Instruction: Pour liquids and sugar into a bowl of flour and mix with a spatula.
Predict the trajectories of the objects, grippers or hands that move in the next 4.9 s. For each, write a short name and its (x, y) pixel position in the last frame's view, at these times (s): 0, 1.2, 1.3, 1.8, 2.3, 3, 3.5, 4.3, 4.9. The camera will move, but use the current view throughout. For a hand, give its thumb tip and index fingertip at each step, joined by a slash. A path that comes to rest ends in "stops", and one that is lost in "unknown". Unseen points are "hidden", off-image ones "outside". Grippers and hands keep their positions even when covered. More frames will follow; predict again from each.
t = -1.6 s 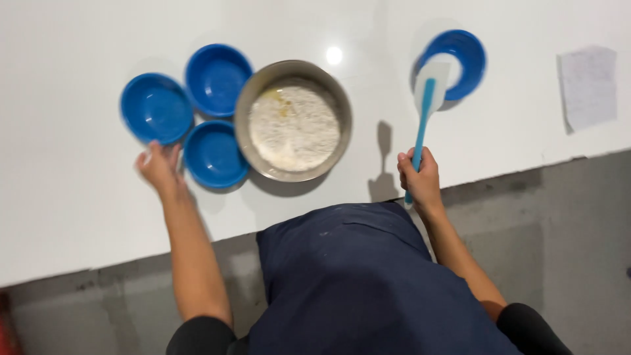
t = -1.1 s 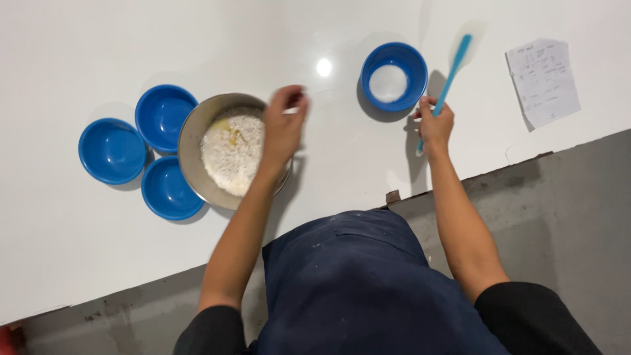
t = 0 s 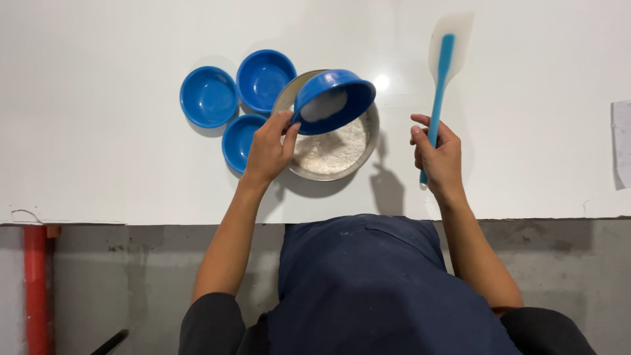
dark blue plastic bowl: (332, 102) (329, 124) (325, 122) (321, 127) (326, 129) (319, 124) (292, 114) (284, 115) (275, 101)
blue-handled silicone spatula: (439, 99) (393, 103) (390, 107) (387, 107) (395, 107) (386, 89) (384, 95) (334, 133) (325, 160)
left hand: (298, 125)/(294, 118) (336, 144)/(307, 96) (335, 144)/(303, 95) (327, 140)/(297, 104) (327, 147)/(299, 107) (316, 165)/(302, 130) (263, 137)/(248, 114) (256, 134)/(244, 105) (246, 125)/(237, 98)
right hand: (413, 128)/(411, 118) (359, 128)/(371, 136) (358, 128)/(370, 137) (355, 131)/(368, 141) (357, 133)/(371, 145) (345, 121)/(361, 135) (355, 132)/(364, 140) (357, 162)/(344, 134) (352, 179)/(339, 165)

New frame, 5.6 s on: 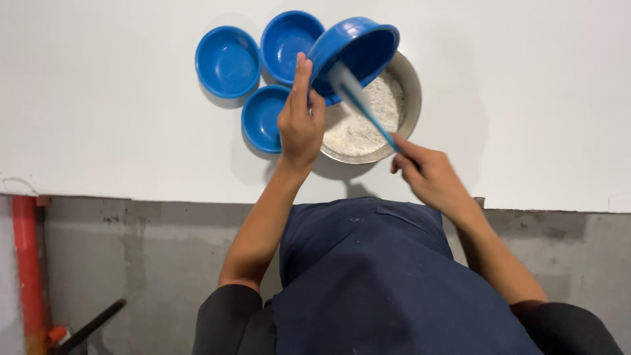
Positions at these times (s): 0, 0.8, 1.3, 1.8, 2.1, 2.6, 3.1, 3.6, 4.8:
dark blue plastic bowl: (353, 57) (189, 109) (209, 128) stops
blue-handled silicone spatula: (380, 127) (408, 130) (397, 99) (404, 112) (409, 75) (378, 57) (399, 55) (375, 126) (356, 84)
left hand: (310, 90)/(303, 60) (189, 147)/(167, 134) (198, 158)/(171, 164) (305, 118)/(288, 104) (305, 109)/(291, 97) (302, 110)/(299, 98) stops
right hand: (400, 158)/(387, 133) (428, 165)/(420, 146) (430, 121)/(422, 107) (404, 122)/(405, 117) (420, 67)/(414, 65) (393, 39)/(385, 44) (415, 48)/(409, 48) (383, 132)/(371, 128) (360, 87)/(357, 82)

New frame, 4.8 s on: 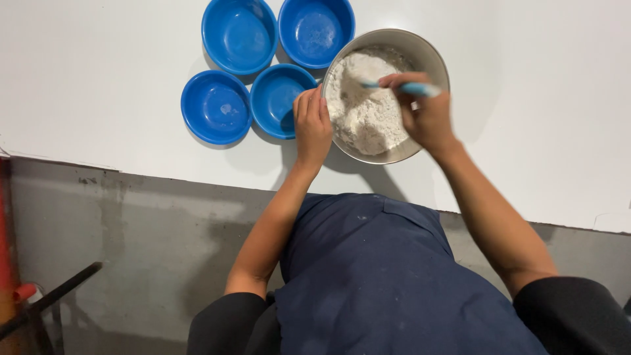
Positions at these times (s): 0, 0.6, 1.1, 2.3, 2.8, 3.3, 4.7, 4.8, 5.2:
blue-handled silicone spatula: (392, 86) (447, 98) (425, 136) (436, 79) (431, 66) (439, 71) (399, 138) (397, 120) (431, 82)
right hand: (395, 89)/(394, 84) (450, 106)/(450, 102) (437, 135)/(443, 131) (434, 74)/(433, 71) (437, 62)/(437, 58) (443, 53)/(443, 56) (415, 116)/(415, 142) (406, 96)/(406, 123) (438, 69)/(439, 98)

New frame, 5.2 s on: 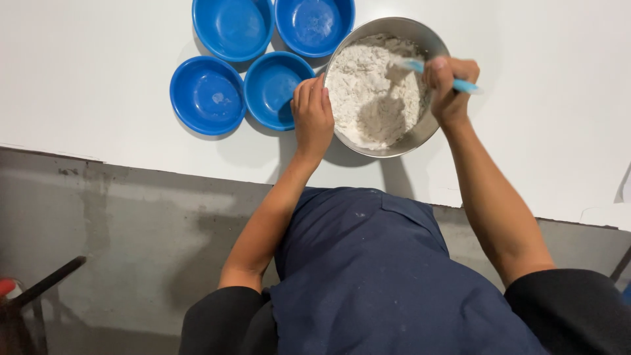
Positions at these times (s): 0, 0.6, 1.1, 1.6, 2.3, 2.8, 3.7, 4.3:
blue-handled silicone spatula: (432, 73) (440, 119) (420, 112) (426, 79) (407, 78) (374, 103) (372, 112) (423, 100)
right hand: (440, 59)/(440, 90) (473, 90)/(459, 120) (444, 71)/(440, 102) (452, 55)/(438, 87) (423, 39)/(428, 74) (366, 89)/(379, 116) (370, 109)/(379, 122) (441, 90)/(441, 108)

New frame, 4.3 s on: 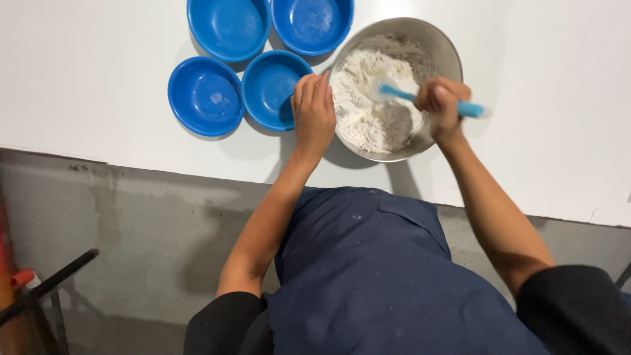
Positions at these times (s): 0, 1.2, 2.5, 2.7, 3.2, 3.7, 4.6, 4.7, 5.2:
blue-handled silicone spatula: (422, 100) (433, 97) (461, 95) (431, 142) (408, 150) (402, 148) (388, 141) (406, 137) (453, 102)
left hand: (331, 89)/(328, 73) (339, 92)/(337, 76) stops
right hand: (440, 89)/(441, 107) (453, 70)/(447, 95) (486, 53)/(480, 86) (442, 112)/(448, 145) (429, 130)/(418, 158) (426, 128)/(413, 153) (374, 154)/(393, 154) (388, 148)/(408, 151) (461, 90)/(461, 117)

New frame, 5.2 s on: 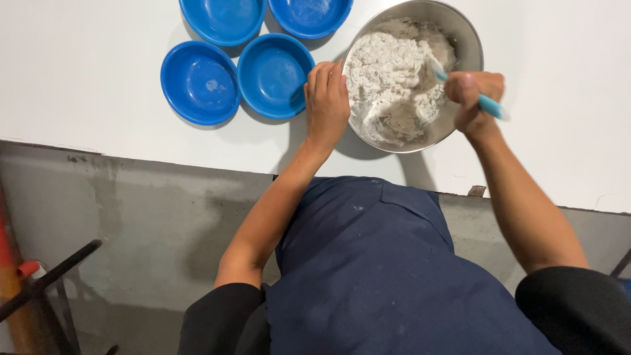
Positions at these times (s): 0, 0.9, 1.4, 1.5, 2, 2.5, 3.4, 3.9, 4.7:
blue-handled silicone spatula: (459, 87) (430, 69) (463, 81) (449, 77) (474, 97) (431, 131) (411, 134) (497, 126) (435, 129)
metal mixing bowl of flour: (411, 77) (411, 83) (412, 87) (412, 86) (412, 87) (415, 93) (419, 93) stops
left hand: (344, 79)/(342, 62) (346, 78)/(345, 61) (348, 79)/(348, 63) (348, 79)/(347, 61) (347, 79)/(348, 63) (350, 82)/(351, 65) (355, 84)/(353, 68) stops
right hand: (469, 74)/(468, 103) (438, 57)/(425, 82) (460, 88)/(476, 109) (437, 80)/(460, 101) (486, 89)/(480, 117) (429, 134)/(433, 150) (443, 136)/(418, 151) (526, 117)/(500, 145) (445, 110)/(443, 138)

